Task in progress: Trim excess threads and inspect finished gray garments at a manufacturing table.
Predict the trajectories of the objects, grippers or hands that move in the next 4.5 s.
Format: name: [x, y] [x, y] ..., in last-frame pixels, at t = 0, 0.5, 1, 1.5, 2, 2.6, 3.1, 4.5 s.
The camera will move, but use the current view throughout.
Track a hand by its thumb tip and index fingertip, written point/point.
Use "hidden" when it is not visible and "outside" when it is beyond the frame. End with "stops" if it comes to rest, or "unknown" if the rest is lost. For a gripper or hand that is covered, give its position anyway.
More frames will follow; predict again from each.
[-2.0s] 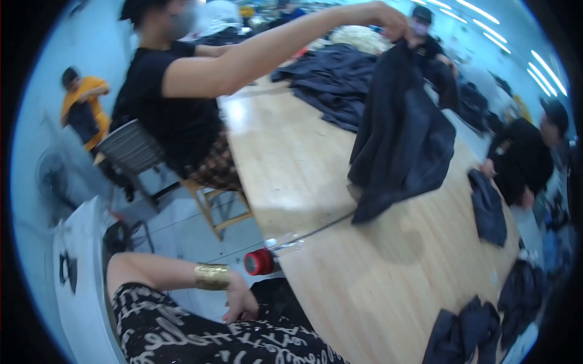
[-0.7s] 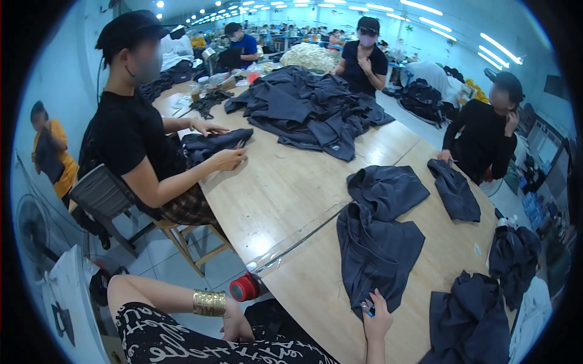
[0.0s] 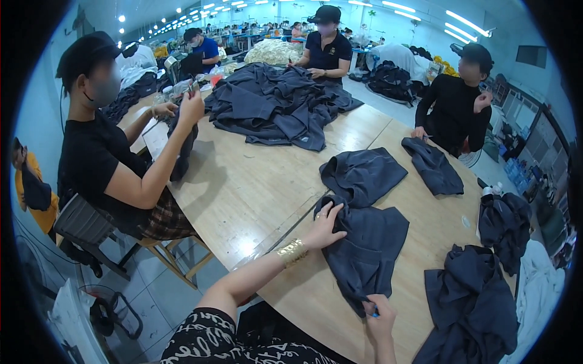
gray shorts with logo: [364, 250] [407, 286] [361, 268] [361, 268] [358, 265] [361, 268] [360, 267] [366, 259]
blue-handled thread snips: [374, 311] [466, 311] [454, 266] [421, 312] [437, 311] [421, 294] [419, 291] [398, 309]
left hand: [344, 234]/[340, 205] [368, 295]/[373, 286] [333, 218]/[339, 206] [362, 297]/[371, 293] [355, 324]/[363, 316] [375, 285]/[380, 288] [366, 274]/[373, 278] [395, 290]/[388, 300]
right hand: [365, 307]/[368, 298] [467, 300]/[469, 299] [447, 263]/[452, 261] [413, 306]/[417, 303] [429, 303]/[430, 305] [406, 290]/[405, 292] [409, 286]/[404, 292] [391, 314]/[404, 307]

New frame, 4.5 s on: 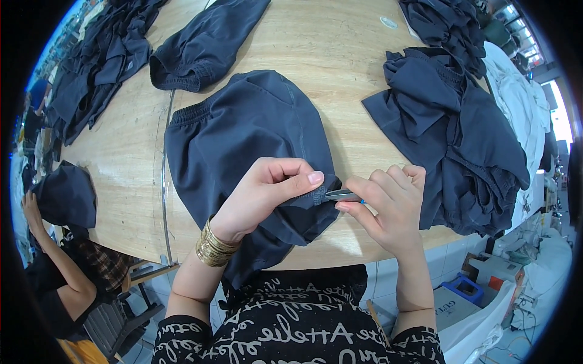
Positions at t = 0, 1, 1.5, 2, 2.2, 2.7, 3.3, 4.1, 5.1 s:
gray shorts with logo: [244, 150] [246, 149] [249, 155] [235, 156] [233, 158] [222, 159] [229, 164] [233, 150] [249, 146]
blue-handled thread snips: [346, 196] [365, 189] [393, 187] [350, 166] [386, 135] [387, 114] [416, 189] [380, 201] [361, 189]
left hand: [319, 175]/[318, 193] [314, 179]/[316, 192] [323, 196]/[322, 194] [301, 145]/[309, 139] [286, 169]/[296, 163] [310, 151]/[320, 146] [340, 155]/[342, 144] [336, 176]/[325, 160] [329, 172]/[329, 147]
right hand: [340, 208]/[354, 189] [341, 200]/[352, 179] [372, 180]/[369, 165] [327, 175]/[331, 158] [352, 140]/[357, 134] [361, 116]/[358, 103] [401, 177]/[397, 172] [361, 199]/[377, 175] [348, 193]/[366, 178]

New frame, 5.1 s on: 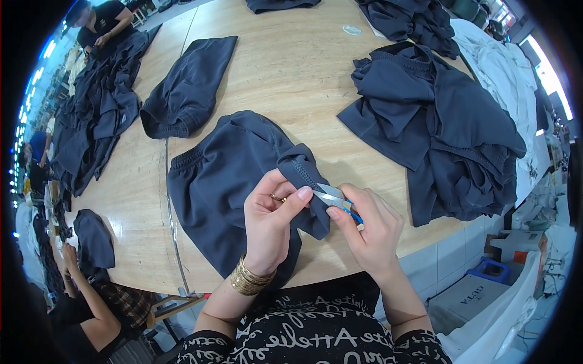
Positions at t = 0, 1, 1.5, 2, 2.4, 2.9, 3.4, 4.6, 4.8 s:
gray shorts with logo: [235, 182] [235, 185] [234, 202] [224, 199] [223, 200] [222, 201] [245, 198] [246, 193] [246, 193]
blue-handled thread snips: [340, 202] [361, 189] [339, 200] [262, 200] [273, 183] [292, 221] [341, 133] [332, 188] [330, 184]
left hand: [305, 192]/[302, 170] [292, 188]/[284, 168] [194, 206]/[187, 191] [227, 200]/[258, 213] [232, 211]/[252, 215] [200, 209]/[217, 196] [225, 184]/[224, 156] [222, 209]/[236, 216] [220, 206]/[236, 213]
right hand: [329, 207]/[343, 190] [344, 196]/[353, 190] [320, 202]/[322, 194] [254, 209]/[246, 200] [271, 191]/[261, 187] [279, 216]/[272, 209] [318, 136]/[321, 129] [316, 194]/[318, 196] [315, 189]/[317, 193]

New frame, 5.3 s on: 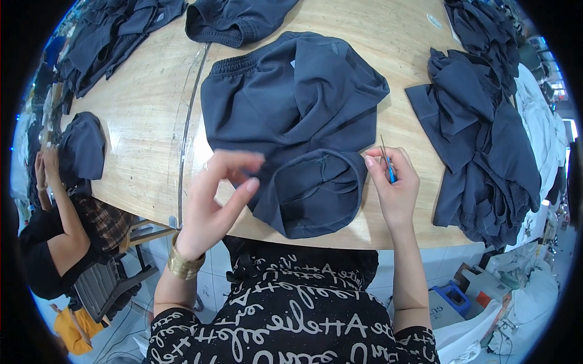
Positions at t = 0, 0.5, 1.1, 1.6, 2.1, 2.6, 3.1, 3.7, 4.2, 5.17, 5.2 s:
gray shorts with logo: [293, 127] [294, 119] [301, 107] [293, 109] [293, 120] [307, 124] [308, 124] [306, 124] [333, 110] [346, 118] [347, 118]
blue-handled thread snips: [389, 166] [371, 172] [377, 139] [377, 163] [372, 148] [422, 164] [407, 161] [417, 186] [422, 193] [406, 198] [406, 198]
left hand: [255, 181]/[257, 163] [326, 185]/[333, 153] [326, 146]/[323, 137] [318, 166]/[335, 142] [350, 195]/[331, 196] [385, 154]/[385, 161] [390, 193]/[383, 200] [394, 172]/[387, 172] [392, 164]/[393, 154] [395, 173]/[395, 143] [395, 173]/[395, 143]
right hand: [369, 160]/[373, 155] [359, 172]/[360, 158] [366, 142]/[375, 137] [362, 162]/[368, 154] [349, 158]/[360, 151] [403, 154]/[405, 148] [382, 165]/[380, 160] [394, 178]/[400, 181] [403, 183]/[408, 184] [393, 196]/[407, 189] [394, 196]/[408, 189]

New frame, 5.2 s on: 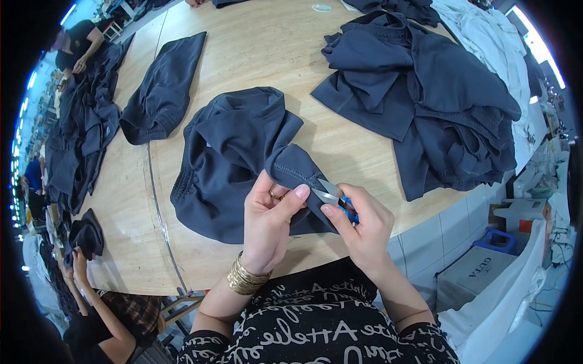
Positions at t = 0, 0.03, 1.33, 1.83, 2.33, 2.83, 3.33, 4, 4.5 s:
blue-handled thread snips: [338, 200] [338, 200] [334, 196] [338, 196] [341, 200] [341, 201] [349, 198] [339, 200] [348, 199]
left hand: [304, 187]/[297, 159] [304, 187]/[297, 158] [304, 188]/[296, 162] [304, 189]/[298, 164] [307, 191]/[300, 166] [307, 191]/[301, 164] [307, 193]/[301, 164] [307, 193]/[302, 166] [310, 194]/[304, 169]
right hand: [322, 206]/[337, 191] [322, 205]/[338, 190] [319, 199]/[336, 184] [324, 198]/[338, 188] [327, 202]/[343, 192] [328, 205]/[344, 192] [334, 200]/[346, 191] [326, 204]/[341, 190] [332, 200]/[347, 190]

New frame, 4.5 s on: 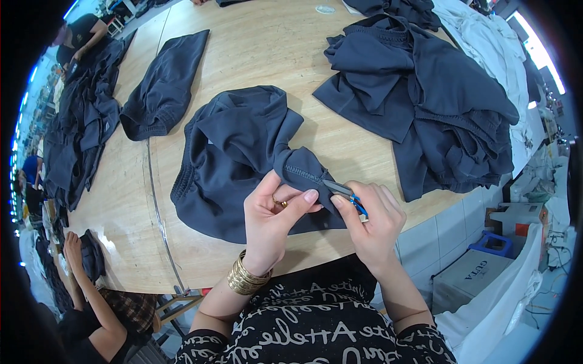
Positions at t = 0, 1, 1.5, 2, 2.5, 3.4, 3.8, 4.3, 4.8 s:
gray shorts with logo: [241, 163] [241, 162] [242, 162] [242, 162] [242, 164] [267, 181] [259, 180] [261, 180] [262, 175]
blue-handled thread snips: [349, 197] [344, 199] [346, 197] [351, 196] [341, 199] [395, 187] [381, 183] [377, 190] [395, 118]
left hand: [312, 192]/[306, 167] [313, 195]/[305, 167] [304, 188]/[299, 169] [304, 193]/[300, 166] [305, 194]/[300, 166] [177, 182]/[176, 172] [184, 148]/[183, 148] [185, 191]/[185, 191] [155, 156]/[165, 149]
right hand: [334, 198]/[348, 188] [334, 199]/[346, 190] [334, 200]/[345, 190] [337, 198]/[345, 192] [332, 198]/[343, 192] [385, 185]/[392, 190] [369, 183]/[375, 180] [361, 188]/[371, 188] [382, 117]/[376, 116]

